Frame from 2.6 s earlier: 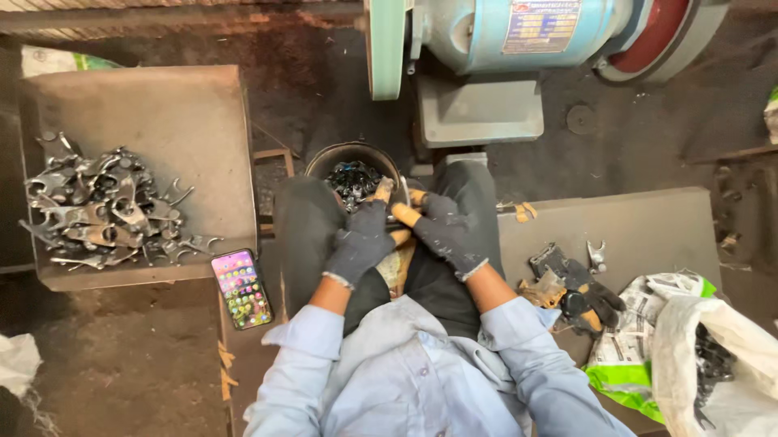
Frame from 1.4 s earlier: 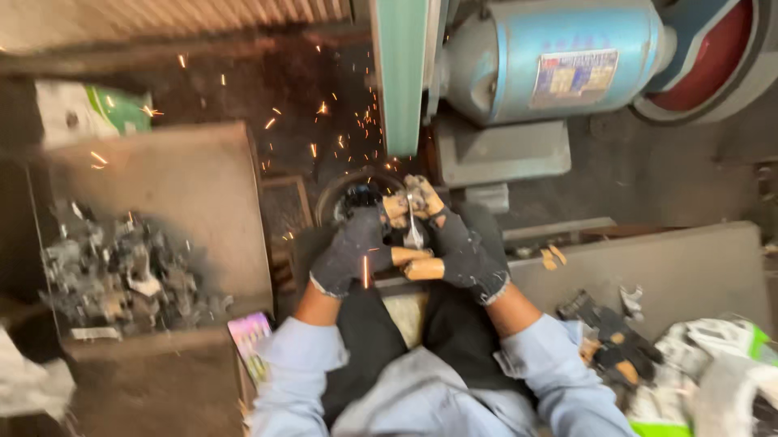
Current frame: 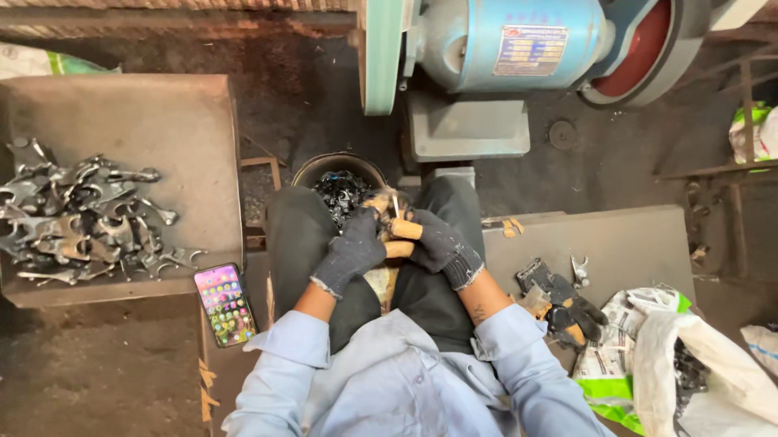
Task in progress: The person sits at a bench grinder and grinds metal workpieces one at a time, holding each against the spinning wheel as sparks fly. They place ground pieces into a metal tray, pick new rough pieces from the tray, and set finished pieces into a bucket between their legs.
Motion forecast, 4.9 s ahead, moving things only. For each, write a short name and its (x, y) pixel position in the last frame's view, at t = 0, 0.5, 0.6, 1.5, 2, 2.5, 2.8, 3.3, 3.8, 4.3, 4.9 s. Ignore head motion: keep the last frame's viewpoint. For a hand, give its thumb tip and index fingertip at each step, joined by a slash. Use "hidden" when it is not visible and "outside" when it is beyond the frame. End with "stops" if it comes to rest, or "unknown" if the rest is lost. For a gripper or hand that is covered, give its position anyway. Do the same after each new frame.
metal shift fork: (395, 208) (386, 140) (385, 144) hidden hidden hidden hidden hidden hidden hidden hidden
metal shift fork: hidden hidden hidden hidden (386, 204) (384, 138) (384, 139) (355, 173) hidden hidden hidden
metal shift fork: hidden hidden hidden hidden hidden hidden hidden hidden (249, 158) (389, 200) (386, 140)
left hand: (408, 249)/(393, 201) (404, 146)/(407, 136) (391, 141)/(400, 135) (208, 194)/(202, 185) (396, 239)/(385, 193) (399, 139)/(399, 131) (391, 155)/(396, 140) (328, 183)/(304, 141) (246, 171)/(220, 157) (403, 240)/(384, 188) (402, 152)/(404, 135)
right hand: (392, 227)/(382, 229) (382, 152)/(382, 141) (383, 151)/(376, 141) (347, 232)/(345, 202) (382, 224)/(395, 193) (379, 154)/(371, 134) (377, 151)/(374, 139) (387, 186)/(393, 161) (334, 227)/(339, 182) (389, 215)/(378, 213) (374, 149)/(377, 136)

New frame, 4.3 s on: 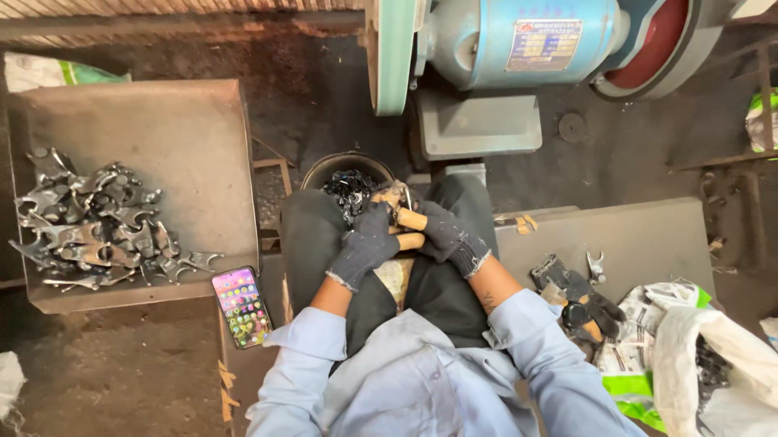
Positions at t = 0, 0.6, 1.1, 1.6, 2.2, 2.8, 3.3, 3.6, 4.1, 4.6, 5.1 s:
metal shift fork: (402, 199) (398, 139) (408, 155) hidden hidden hidden hidden hidden hidden hidden hidden
metal shift fork: hidden hidden hidden hidden (401, 195) (395, 142) (380, 174) hidden hidden hidden hidden
metal shift fork: hidden hidden hidden hidden hidden hidden hidden hidden (364, 183) (408, 180) (399, 138)
left hand: (418, 240)/(397, 188) (415, 150)/(417, 133) (410, 181)/(399, 129) (183, 222)/(184, 214) (406, 230)/(390, 187) (398, 135)/(405, 134) (335, 189)/(324, 151) (212, 252)/(218, 242) (374, 189)/(364, 171) (419, 204)/(406, 170) (403, 149)/(410, 140)
right hand: (403, 215)/(392, 213) (386, 148)/(388, 135) (412, 182)/(419, 160) (371, 224)/(374, 192) (396, 209)/(400, 185) (386, 152)/(381, 144) (413, 172)/(418, 151) (377, 224)/(379, 202) (364, 218)/(373, 185) (416, 207)/(400, 189) (391, 153)/(386, 146)

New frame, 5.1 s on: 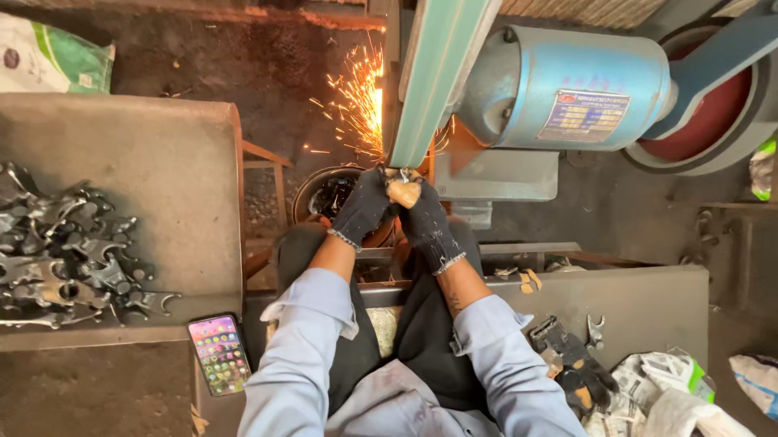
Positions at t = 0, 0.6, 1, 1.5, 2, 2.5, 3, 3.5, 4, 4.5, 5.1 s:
metal shift fork: (154, 301) (251, 289) (319, 280) (408, 269) (415, 216) (407, 197) hidden hidden hidden hidden hidden
metal shift fork: hidden hidden hidden hidden hidden hidden hidden (267, 237) (408, 248) (403, 182) hidden
left hand: (407, 191)/(416, 181) (212, 249)/(212, 238) (184, 255)/(192, 241) (405, 276)/(385, 229) (421, 211)/(426, 198) (413, 186)/(422, 174) (258, 257)/(254, 252) (257, 246)/(249, 230) (416, 270)/(412, 225) (405, 177)/(416, 176) (385, 253)/(360, 201)
right hand: (394, 192)/(389, 184) (386, 254)/(385, 231) (360, 293)/(365, 256) (394, 269)/(388, 256) (408, 230)/(404, 195) (407, 198)/(401, 178) (380, 266)/(391, 225) (350, 282)/(357, 236) (411, 278)/(413, 247) (394, 190)/(391, 177) (393, 241)/(413, 203)

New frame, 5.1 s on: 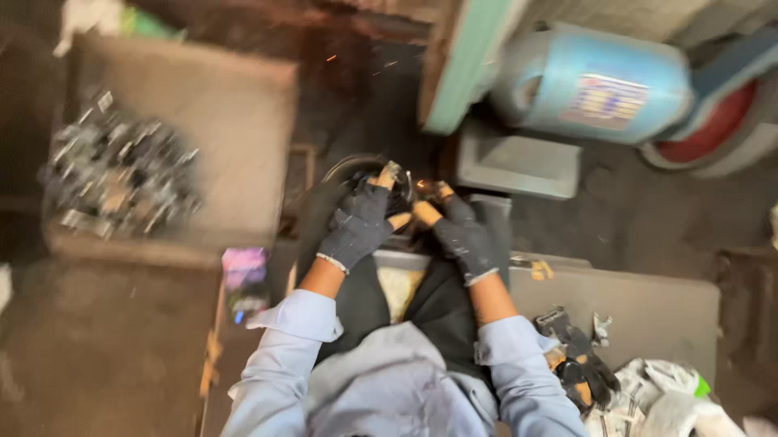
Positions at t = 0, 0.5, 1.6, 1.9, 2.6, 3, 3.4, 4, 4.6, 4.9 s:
metal shift fork: hidden hidden (204, 198) (418, 222) (441, 208) (431, 161) (433, 189) hidden hidden hidden
metal shift fork: hidden hidden hidden hidden hidden hidden hidden (138, 131) (429, 214) (433, 218)
left hand: (408, 217)/(391, 165) (269, 326)/(244, 326) (218, 213)/(211, 197) (421, 257)/(410, 223) (444, 235)/(444, 205) (433, 155)/(442, 158) (436, 218)/(437, 170) (182, 142)/(176, 130) (427, 242)/(408, 194) (439, 257)/(438, 214)
right hand: (416, 207)/(437, 179) (387, 240)/(397, 207) (376, 239)/(390, 205) (417, 218)/(398, 220) (446, 246)/(438, 199) (419, 177)/(419, 183) (421, 222)/(442, 165) (376, 242)/(385, 214) (413, 230)/(411, 224) (421, 237)/(418, 238)

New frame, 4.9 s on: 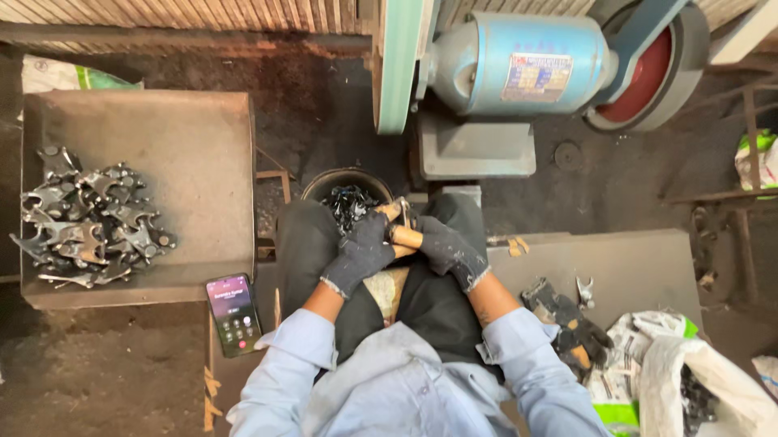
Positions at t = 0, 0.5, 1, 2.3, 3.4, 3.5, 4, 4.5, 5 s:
metal shift fork: (405, 214) (395, 158) (381, 201) hidden hidden hidden hidden hidden hidden
metal shift fork: hidden hidden hidden (175, 158) (395, 159) (396, 163) (401, 176) hidden hidden
left hand: (417, 249)/(408, 208) (404, 169)/(409, 156) (352, 200)/(335, 157) (180, 171)/(185, 162) (400, 158)/(413, 156) (397, 158)/(408, 156) (407, 203)/(389, 151) (162, 227)/(149, 219) (184, 226)/(171, 204)
right hand: (396, 234)/(396, 236) (386, 165)/(382, 156) (403, 202)/(411, 177) (366, 258)/(371, 225) (386, 179)/(385, 167) (385, 169)/(386, 166) (398, 210)/(399, 176) (361, 252)/(367, 220) (353, 253)/(361, 216)

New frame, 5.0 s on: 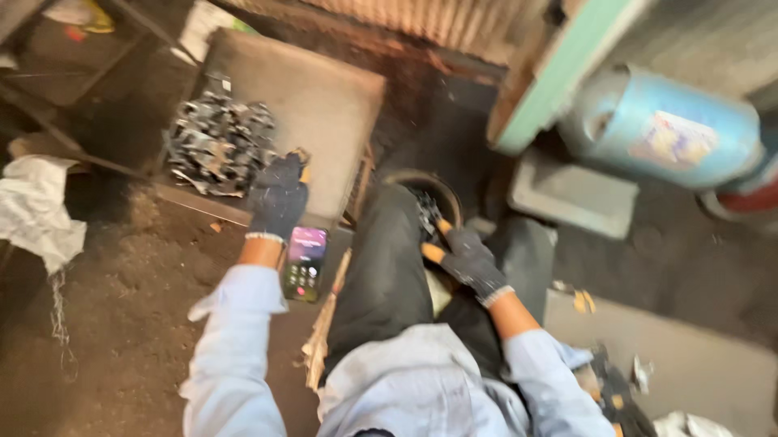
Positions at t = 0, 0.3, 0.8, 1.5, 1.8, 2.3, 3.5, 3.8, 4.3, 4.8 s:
metal shift fork: (298, 158) (458, 215) (498, 215) (502, 196) hidden hidden hidden hidden hidden hidden
metal shift fork: hidden hidden hidden hidden hidden (309, 173) (490, 181) (492, 178) (482, 208) hidden
left hand: (293, 172)/(290, 151) (466, 224)/(457, 204) (497, 248)/(501, 223) (500, 221)/(515, 184) (411, 193)/(404, 161) (321, 178)/(323, 172) (499, 181)/(506, 179) (499, 189)/(505, 180) (481, 232)/(491, 187) (278, 151)/(280, 151)
right hand: (423, 250)/(440, 220) (447, 244)/(452, 233) (494, 243)/(489, 220) (491, 214)/(498, 189) (480, 219)/(483, 203) (425, 251)/(438, 222) (481, 192)/(488, 171) (491, 183)/(489, 172) (473, 226)/(495, 198) (424, 245)/(437, 221)

